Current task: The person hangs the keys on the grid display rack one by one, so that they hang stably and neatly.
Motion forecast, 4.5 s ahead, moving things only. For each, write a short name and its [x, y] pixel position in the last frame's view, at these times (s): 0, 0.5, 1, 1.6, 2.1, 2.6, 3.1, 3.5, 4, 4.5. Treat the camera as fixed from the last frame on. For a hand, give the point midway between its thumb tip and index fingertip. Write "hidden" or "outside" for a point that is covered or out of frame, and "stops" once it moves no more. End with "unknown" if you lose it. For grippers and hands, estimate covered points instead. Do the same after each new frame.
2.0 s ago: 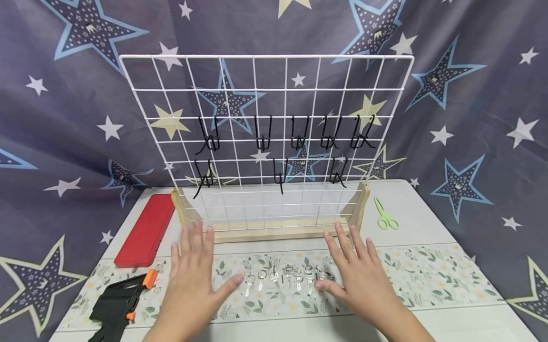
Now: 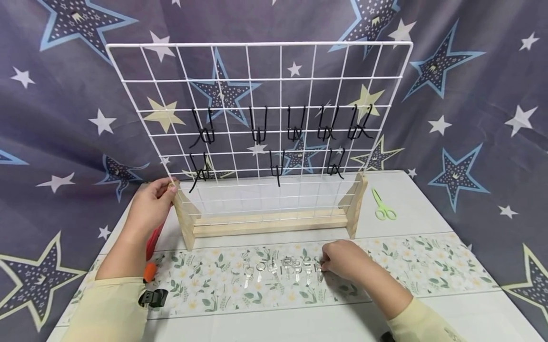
silver key on a ring: [325, 271] [325, 271] [326, 273] [325, 249] [338, 215] [343, 194] [342, 190] [339, 190] [337, 185] [334, 182]
right hand: [317, 266] [320, 265] [328, 264] [325, 238] [335, 205] [341, 185] [338, 180] [338, 181] [335, 177] [334, 173]

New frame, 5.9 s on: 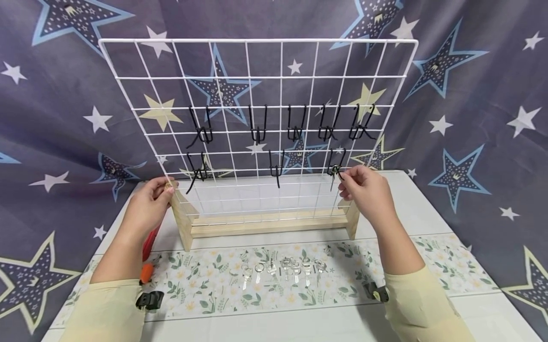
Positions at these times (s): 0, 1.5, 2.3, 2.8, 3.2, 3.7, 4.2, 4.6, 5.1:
silver key on a ring: [319, 272] [318, 272] [319, 272] [314, 264] [307, 252] [302, 238] [296, 225] [290, 217] [286, 207]
right hand: [335, 177] [315, 266] [314, 261] [314, 252] [305, 243] [298, 230] [294, 218] [289, 207] [284, 196]

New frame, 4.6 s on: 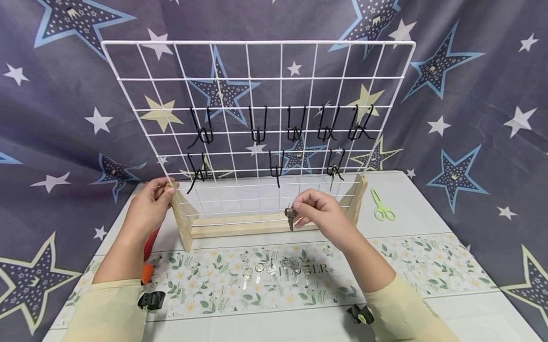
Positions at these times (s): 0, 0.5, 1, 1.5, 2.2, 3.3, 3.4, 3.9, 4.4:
silver key on a ring: [290, 217] [286, 206] [281, 201] [278, 197] [277, 191] [278, 182] stops
right hand: [289, 206] [284, 196] [279, 191] [276, 187] [275, 181] [275, 172] [275, 172] [277, 172] [281, 203]

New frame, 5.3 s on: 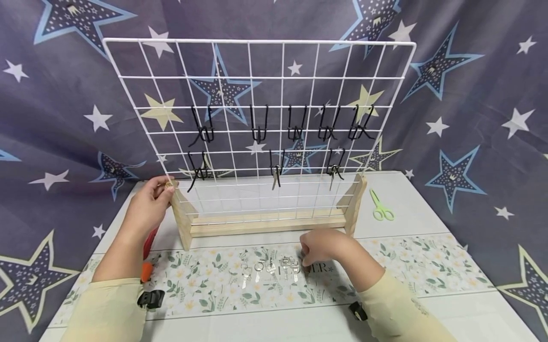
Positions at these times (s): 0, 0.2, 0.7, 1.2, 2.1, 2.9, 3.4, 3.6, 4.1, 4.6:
silver key on a ring: [307, 274] [305, 273] [306, 272] [305, 272] [304, 272] [295, 258] [270, 242] [264, 234] [250, 222] [233, 220]
right hand: [300, 259] [304, 265] [304, 266] [302, 258] [298, 261] [292, 248] [269, 232] [262, 226] [248, 215] [231, 211]

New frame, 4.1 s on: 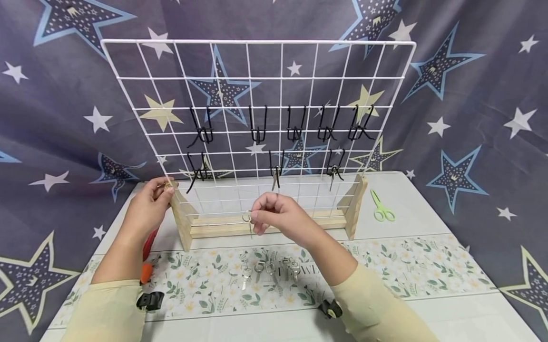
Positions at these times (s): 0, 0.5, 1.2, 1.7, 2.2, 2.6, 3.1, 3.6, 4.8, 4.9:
silver key on a ring: [249, 223] [232, 221] [207, 215] [197, 207] [199, 202] [200, 197] [203, 191] [201, 183] stops
right hand: [248, 216] [231, 212] [204, 204] [193, 195] [193, 191] [196, 186] [198, 179] [199, 174] [237, 201] [244, 205]

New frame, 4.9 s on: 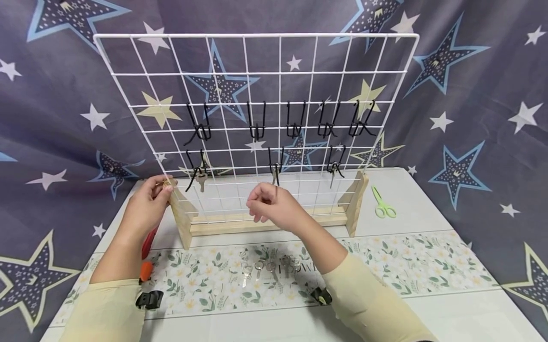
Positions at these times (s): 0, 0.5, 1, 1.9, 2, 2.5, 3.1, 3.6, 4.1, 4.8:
silver key on a ring: [295, 271] [295, 271] [295, 271] [294, 271] [294, 271] [292, 258] [293, 234] [301, 216] [327, 194] [366, 162]
right hand: [243, 204] [272, 231] [288, 254] [289, 258] [289, 258] [290, 248] [291, 225] [301, 208] [330, 185] [368, 152]

